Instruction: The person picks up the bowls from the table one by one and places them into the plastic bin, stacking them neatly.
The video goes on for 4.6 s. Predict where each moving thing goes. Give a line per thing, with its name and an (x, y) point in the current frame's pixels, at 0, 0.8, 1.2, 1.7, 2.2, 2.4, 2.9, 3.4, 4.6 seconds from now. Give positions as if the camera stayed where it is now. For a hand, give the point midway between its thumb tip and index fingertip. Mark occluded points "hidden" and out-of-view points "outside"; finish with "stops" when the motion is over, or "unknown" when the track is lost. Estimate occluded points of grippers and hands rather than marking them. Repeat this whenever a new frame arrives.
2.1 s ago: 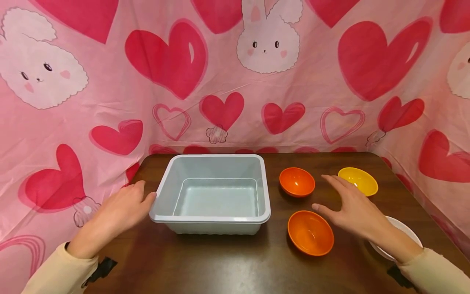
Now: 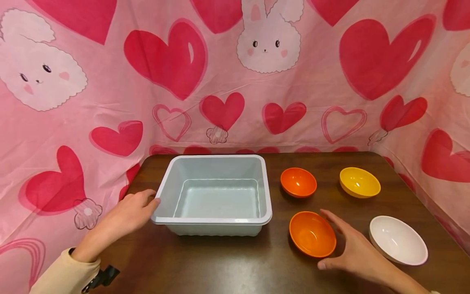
orange plastic bowl: (313, 234) (313, 234) (314, 233) (314, 234) (313, 233) (314, 234) (315, 231) (317, 225) (318, 206)
left hand: (155, 199) (158, 202) (159, 203) (160, 206) stops
right hand: (320, 239) (320, 238) (321, 237) (317, 237) (317, 237) (317, 235) (319, 232) (322, 224) (324, 206)

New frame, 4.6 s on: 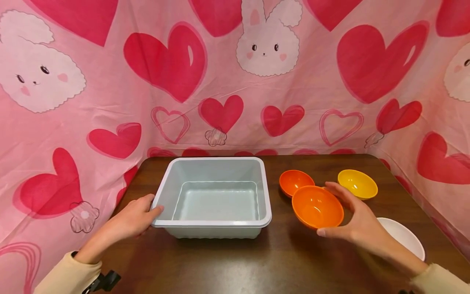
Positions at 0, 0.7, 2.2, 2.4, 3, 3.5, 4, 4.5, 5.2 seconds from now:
orange plastic bowl: (317, 208) (310, 195) (260, 178) (258, 177) (249, 175) (239, 174) (230, 173) (221, 172) (209, 172)
right hand: (323, 208) (316, 193) (265, 174) (262, 174) (252, 172) (241, 171) (231, 169) (223, 168) (210, 169)

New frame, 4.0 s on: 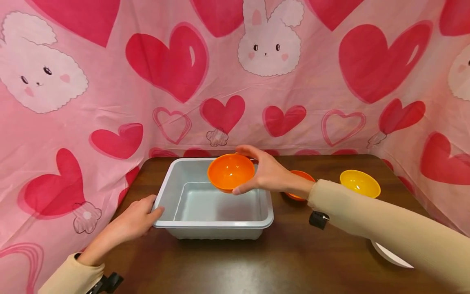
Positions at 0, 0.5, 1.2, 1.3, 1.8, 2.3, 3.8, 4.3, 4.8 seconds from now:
orange plastic bowl: (231, 173) (222, 173) (210, 173) (209, 174) (203, 174) (201, 172) (187, 182) (189, 188) (191, 191)
right hand: (233, 170) (224, 169) (212, 169) (209, 170) (204, 171) (202, 169) (189, 180) (191, 187) (193, 190)

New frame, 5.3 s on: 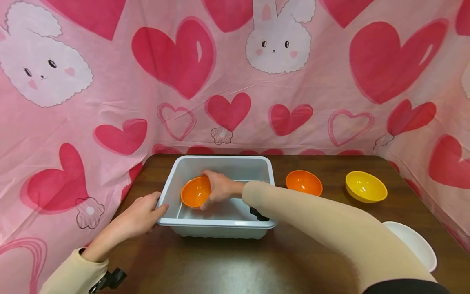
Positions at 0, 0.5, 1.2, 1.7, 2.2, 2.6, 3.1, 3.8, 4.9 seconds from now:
right hand: (198, 193) (199, 194) (200, 196) (199, 196) (200, 197) (202, 191) (212, 187) (232, 174) (280, 184)

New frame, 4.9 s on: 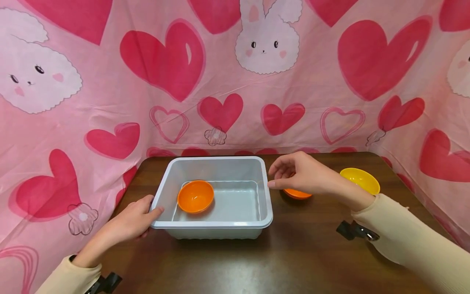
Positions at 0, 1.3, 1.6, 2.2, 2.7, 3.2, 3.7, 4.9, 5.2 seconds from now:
right hand: (272, 182) (307, 188) (309, 186) stops

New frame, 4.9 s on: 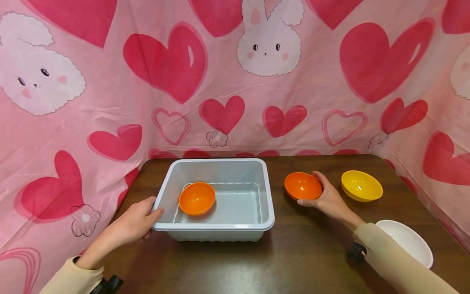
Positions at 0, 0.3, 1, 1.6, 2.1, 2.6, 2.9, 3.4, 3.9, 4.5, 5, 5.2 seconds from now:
orange plastic bowl: (303, 187) (304, 187) (304, 186) (306, 184) (307, 181) (304, 177) (298, 177) (284, 175) (265, 174) (243, 172) (229, 170) (224, 169)
right hand: (307, 186) (308, 186) (309, 184) (311, 181) (314, 179) (309, 175) (302, 174) (289, 172) (269, 171) (246, 169) (231, 166) (226, 166)

